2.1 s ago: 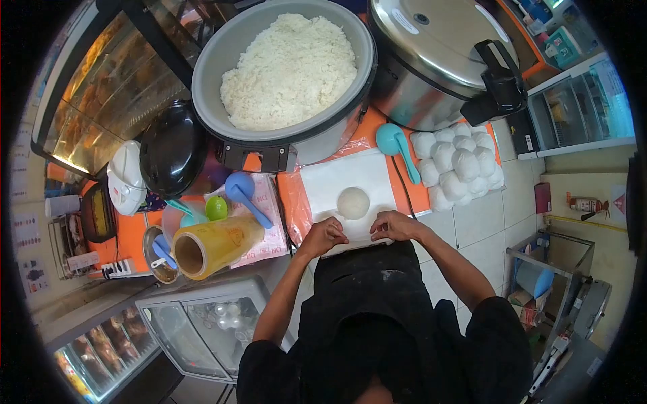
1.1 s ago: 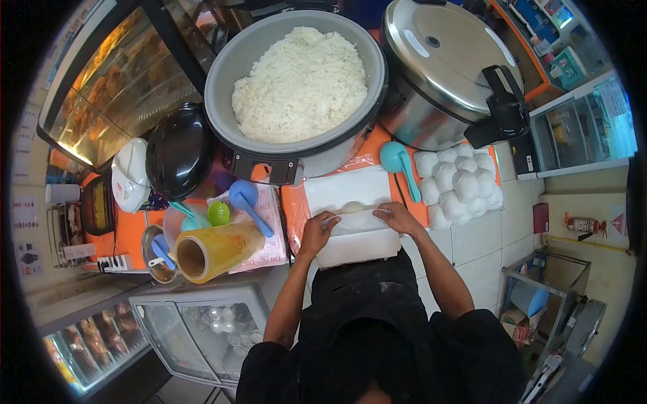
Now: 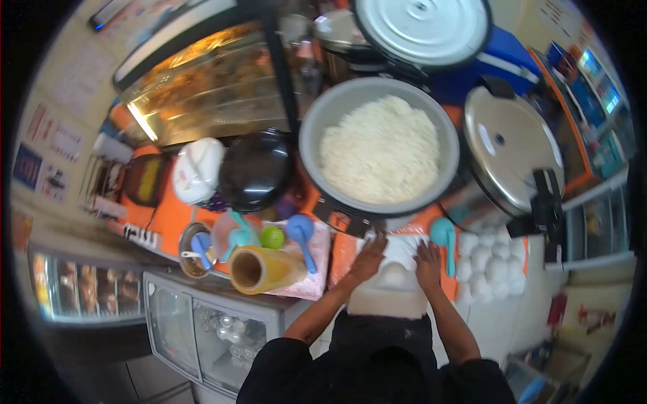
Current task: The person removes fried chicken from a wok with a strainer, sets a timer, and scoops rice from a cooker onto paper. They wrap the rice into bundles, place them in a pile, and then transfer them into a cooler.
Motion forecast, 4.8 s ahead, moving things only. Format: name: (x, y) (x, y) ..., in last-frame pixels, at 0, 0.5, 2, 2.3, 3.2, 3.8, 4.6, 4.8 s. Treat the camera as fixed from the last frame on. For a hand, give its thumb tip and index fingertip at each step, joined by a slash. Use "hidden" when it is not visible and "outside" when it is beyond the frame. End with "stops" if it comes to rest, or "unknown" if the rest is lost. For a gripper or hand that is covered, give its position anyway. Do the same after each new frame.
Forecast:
left hand: (383, 258)/(386, 240) (383, 256)/(393, 236) (377, 276)/(382, 275) (380, 278)/(385, 277) (375, 283)/(379, 280) (373, 283)/(376, 281) (375, 281)/(376, 276) (379, 271)/(376, 261)
right hand: (416, 258)/(419, 249) (418, 264)/(421, 262) (414, 275)/(411, 273) (413, 282)/(408, 281) (414, 285)/(411, 284) (412, 284)/(408, 282) (411, 282)/(409, 276) (408, 274)/(413, 265)

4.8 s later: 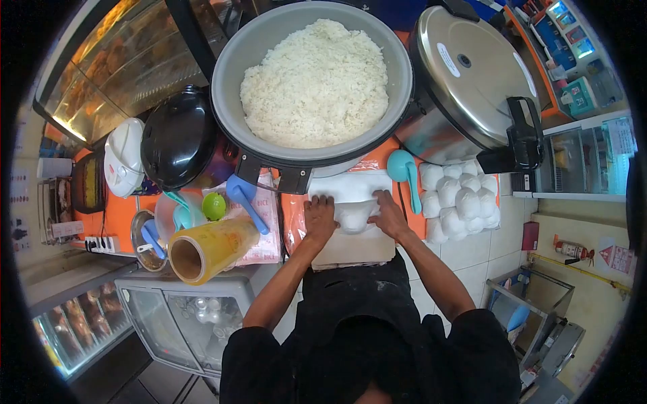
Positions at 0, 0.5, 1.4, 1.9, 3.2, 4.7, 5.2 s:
white wrapping paper sheet: (353, 216) (354, 218) (372, 226) (448, 238) (489, 208) (468, 214) hidden
teal rice scoop: (405, 173) (405, 173) (405, 173) (405, 173) (405, 173) (403, 172) (364, 198)
left hand: (336, 220)/(331, 208) (344, 235)/(338, 215) (350, 230)/(362, 214) (454, 261)/(450, 232) (483, 219)/(491, 196) (379, 259)/(368, 234) (334, 233)/(330, 220)
right hand: (370, 218)/(374, 208) (373, 224)/(372, 214) (390, 206)/(373, 209) (462, 216)/(442, 212) (490, 219)/(499, 198) (405, 203)/(418, 185) (370, 223)/(375, 203)

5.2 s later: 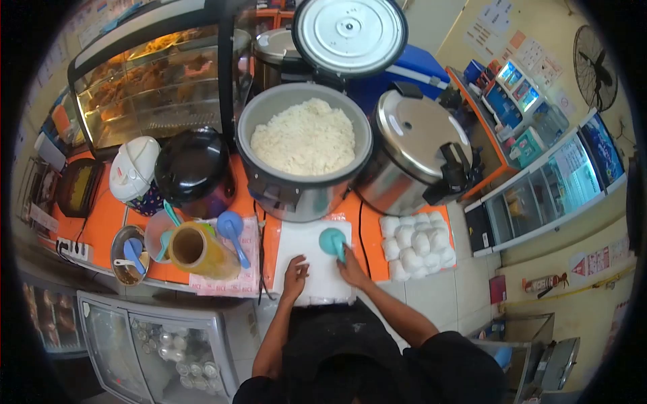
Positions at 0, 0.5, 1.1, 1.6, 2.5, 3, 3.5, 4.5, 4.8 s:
hinged steel rice cooker lid: (350, 30) (350, 30) (338, 29) (309, 111) (304, 122) stops
left hand: (308, 267)/(305, 257) (299, 265)/(300, 259) (300, 262)/(300, 257) (315, 295)/(315, 290) (474, 279)/(475, 284) (481, 212)/(470, 202) (468, 155)/(457, 152) (429, 141)/(423, 147) (431, 121)/(427, 123)
right hand: (340, 258)/(343, 241) (409, 41)/(418, 42) (398, 35)/(398, 21) (374, 148)/(362, 124) (481, 304)/(482, 288) (496, 241)/(488, 236) (491, 204)/(487, 206) (456, 116)/(453, 117) (446, 80)/(444, 79)

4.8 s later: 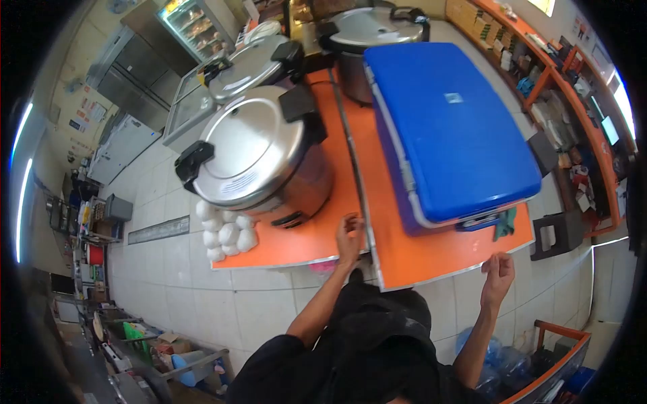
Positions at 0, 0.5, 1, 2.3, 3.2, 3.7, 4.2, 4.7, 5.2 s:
blue cooler lid: (450, 123) (466, 124) (464, 122) (312, 124) (293, 147) (299, 146) (302, 142) stops
left hand: (359, 221)/(356, 215) (470, 209)/(414, 165) (472, 225)/(437, 169) (391, 211)/(355, 190) (360, 258)/(349, 244) (367, 236)/(357, 220) (365, 230)/(360, 211) stops
right hand: (492, 259)/(493, 253) (525, 200)/(547, 158) (539, 156)/(540, 141) (463, 148)/(458, 132) (466, 184)/(454, 161) (410, 160)/(413, 163) (408, 144)/(401, 134) (410, 137)/(398, 123) (396, 93)/(392, 95)

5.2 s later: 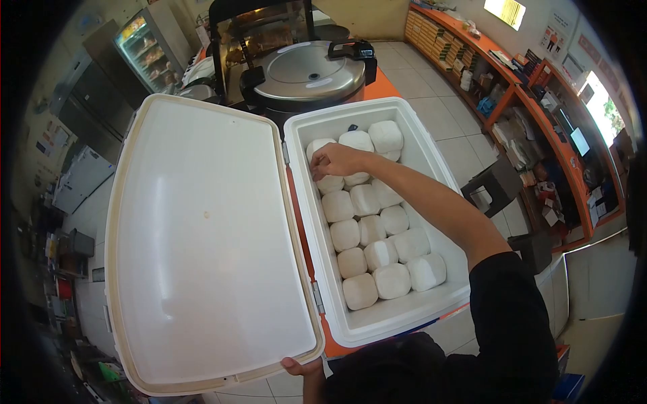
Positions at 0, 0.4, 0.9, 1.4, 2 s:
left hand: (278, 356)/(275, 323) (278, 354)/(275, 320) (288, 352)/(278, 328) (279, 354)/(269, 330) (306, 335)/(272, 348)
right hand: (319, 171)/(316, 173) (323, 169)/(317, 172) (363, 259)/(362, 235) (381, 267)/(381, 241) (397, 292)/(377, 274)

